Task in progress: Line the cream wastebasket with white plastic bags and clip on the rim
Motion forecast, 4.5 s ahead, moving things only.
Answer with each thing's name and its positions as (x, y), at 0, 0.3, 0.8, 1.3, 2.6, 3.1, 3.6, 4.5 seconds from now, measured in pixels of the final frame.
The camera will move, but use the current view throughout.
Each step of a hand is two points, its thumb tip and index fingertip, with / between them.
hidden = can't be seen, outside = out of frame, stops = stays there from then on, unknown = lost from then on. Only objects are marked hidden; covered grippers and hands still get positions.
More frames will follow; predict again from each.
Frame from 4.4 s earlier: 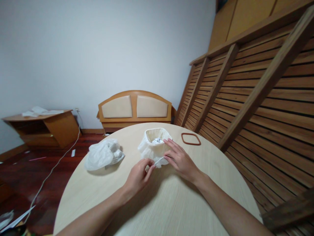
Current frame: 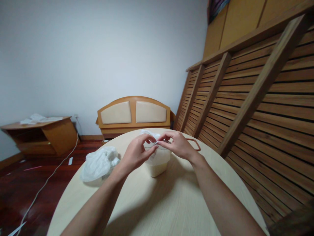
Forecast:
white plastic bag with trash: (158, 152) (158, 153) (156, 149) (156, 147) (157, 144) (161, 144) (162, 143) (158, 142)
left hand: (157, 145)/(156, 143) (158, 148)/(155, 145) (144, 140)/(149, 139) (137, 136)/(139, 136) (139, 134)/(139, 134) (143, 144)/(147, 146) (139, 141)/(143, 142) (130, 128)/(128, 130)
right hand: (158, 142)/(158, 143) (156, 142)/(156, 143) (165, 143)/(160, 137) (179, 133)/(174, 129) (178, 134)/(178, 126) (183, 135)/(180, 132) (195, 120)/(193, 119) (199, 129)/(197, 126)

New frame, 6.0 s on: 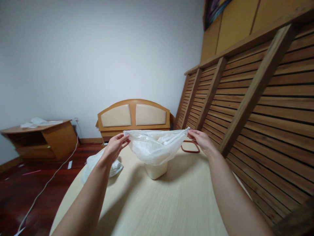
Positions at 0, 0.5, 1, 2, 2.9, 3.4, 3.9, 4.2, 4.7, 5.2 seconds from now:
white plastic bag with trash: (156, 146) (157, 146) (155, 145) (155, 141) (157, 146) (155, 149) (155, 151) (157, 147) (157, 153) (160, 141)
left hand: (131, 135)/(130, 135) (132, 136)/(130, 136) (123, 134)/(123, 135) (125, 128)/(123, 130) (133, 129)/(128, 131) (154, 137)/(153, 135) (154, 142)/(153, 138) (155, 156)/(161, 154) (161, 177)/(171, 177) (145, 145)/(150, 142)
right hand: (187, 132)/(187, 132) (184, 129)/(185, 129) (183, 145)/(183, 146) (193, 127)/(193, 126) (187, 121)/(192, 121) (154, 141)/(157, 133) (157, 142)/(153, 141) (168, 135)/(162, 131) (159, 144)/(158, 142) (181, 128)/(176, 129)

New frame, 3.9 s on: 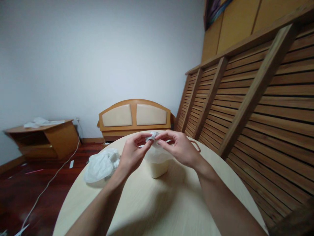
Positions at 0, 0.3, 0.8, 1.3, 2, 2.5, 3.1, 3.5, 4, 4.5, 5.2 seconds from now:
white plastic bag with trash: (156, 149) (158, 146) (159, 152) (161, 140) (158, 145) (162, 140) (165, 144) (167, 146) (169, 137) (177, 132) (190, 123)
cream wastebasket: (158, 166) (158, 166) (158, 166) (158, 166) (158, 166) (157, 163) (158, 163) (158, 163) (160, 163) (160, 160) (157, 151)
left hand: (156, 141)/(154, 137) (156, 154)/(162, 153) (162, 175)/(172, 175) (147, 143)/(151, 141) (154, 143)/(152, 141) (159, 152)/(150, 129) (162, 156)/(163, 150) (162, 156)/(163, 154) (160, 155)/(157, 140) (158, 154)/(153, 136) (153, 151)/(149, 147)
right hand: (158, 141)/(154, 140) (169, 134)/(163, 130) (160, 143)/(159, 141) (182, 127)/(177, 128) (156, 155)/(152, 133) (173, 130)/(169, 122) (167, 149)/(167, 139) (171, 152)/(170, 152) (175, 137)/(177, 137) unknown

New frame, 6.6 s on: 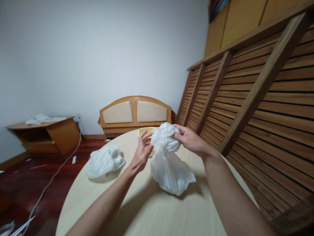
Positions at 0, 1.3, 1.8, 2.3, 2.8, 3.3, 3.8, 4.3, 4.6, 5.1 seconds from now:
white plastic bag with trash: (168, 163) (169, 178) (162, 181) (165, 178) (159, 179) (158, 180) (159, 179) (160, 179) (163, 177) (164, 174)
left hand: (152, 144)/(148, 132) (157, 193)/(158, 163) (150, 177)/(153, 163) (162, 195)/(163, 166) (152, 179)/(150, 156) (154, 189)/(157, 167) (148, 181)/(153, 168) (150, 177)/(154, 174) (158, 191)/(160, 172) (148, 183)/(155, 172)
right hand: (167, 137)/(166, 133) (191, 149)/(192, 153) (166, 197)/(157, 166) (168, 179)/(160, 172) (162, 202)/(156, 162) (159, 195)/(155, 159) (163, 188)/(154, 167) (166, 187)/(156, 168) (174, 177)/(159, 166) (172, 181)/(159, 164)

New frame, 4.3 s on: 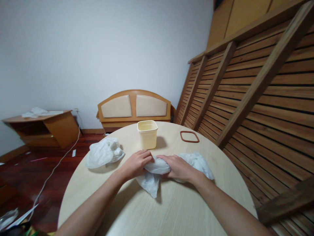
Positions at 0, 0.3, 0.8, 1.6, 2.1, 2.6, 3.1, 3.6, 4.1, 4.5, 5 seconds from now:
white plastic bag with trash: (159, 168) (162, 167) (163, 164) (165, 167) (161, 164) (164, 159) (168, 165) (167, 167) (170, 167) (170, 166) (170, 162)
left hand: (148, 166)/(153, 164) (156, 180)/(159, 162) (147, 172)/(154, 163) (159, 175)/(165, 154) (160, 172)/(154, 167) (155, 169)/(157, 162) (163, 175)/(160, 159) (159, 166)/(156, 162) (160, 165)/(156, 156) (156, 163)/(158, 155) (154, 168)/(154, 154)
right hand: (165, 176)/(155, 158) (172, 167)/(158, 157) (170, 171)/(157, 155) (171, 172)/(162, 164) (191, 158)/(181, 147) (190, 150)/(186, 139) (180, 155)/(177, 144) (186, 156)/(182, 150) (189, 144)/(192, 148) (182, 161)/(186, 163) (192, 150)/(192, 154)

